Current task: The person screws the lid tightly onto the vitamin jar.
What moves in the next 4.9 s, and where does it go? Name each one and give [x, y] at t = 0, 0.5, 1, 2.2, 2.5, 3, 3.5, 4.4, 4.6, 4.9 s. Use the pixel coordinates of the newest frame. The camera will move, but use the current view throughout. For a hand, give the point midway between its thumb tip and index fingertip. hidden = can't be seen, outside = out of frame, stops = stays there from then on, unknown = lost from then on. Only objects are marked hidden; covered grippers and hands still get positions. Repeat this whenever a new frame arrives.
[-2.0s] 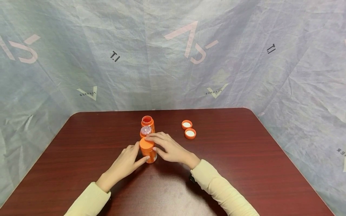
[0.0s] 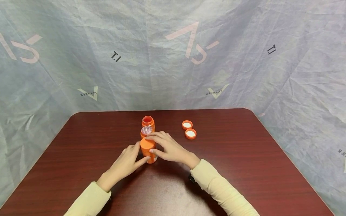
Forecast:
orange vitamin jar: [150, 155] [150, 155] [150, 155] [147, 155] [142, 154] [134, 150] [127, 144] [125, 139] stops
orange screw lid: [148, 144] [148, 144] [148, 144] [144, 144] [139, 144] [130, 140] [123, 134] [122, 129] stops
left hand: [145, 150] [147, 152] [146, 152] [143, 153] [138, 153] [129, 149] [123, 143] [120, 139] [120, 141] [123, 145]
right hand: [147, 146] [148, 146] [148, 146] [159, 139] [169, 134] [184, 130] [191, 130] [191, 133] stops

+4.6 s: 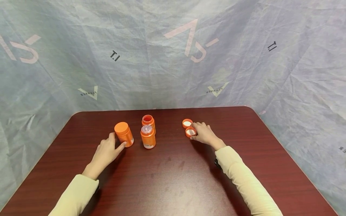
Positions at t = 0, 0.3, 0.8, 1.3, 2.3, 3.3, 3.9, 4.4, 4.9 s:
orange vitamin jar with foil seal: [148, 138] [148, 138] [148, 138] [148, 138] [148, 138] [149, 139] [152, 140] [154, 142] [155, 143]
orange screw lid: [191, 133] [190, 133] [190, 133] [190, 131] [180, 128] [169, 127] [167, 128] stops
left hand: [120, 140] [123, 144] [135, 144] [141, 141] [145, 137] [148, 139] [150, 141] [152, 142] [154, 143]
right hand: [191, 132] [191, 132] [191, 132] [191, 131] [180, 128] [170, 128] [168, 129] [165, 130] [166, 131]

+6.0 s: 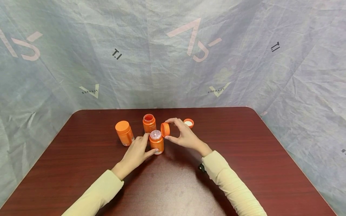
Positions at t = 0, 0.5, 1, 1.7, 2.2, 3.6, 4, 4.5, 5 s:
orange screw lid: [165, 130] [162, 130] [160, 131] [158, 132] [157, 133] stops
right hand: [165, 131] [163, 130] [160, 132] [157, 135] [156, 137] [156, 138] [156, 138] [157, 138] [158, 135]

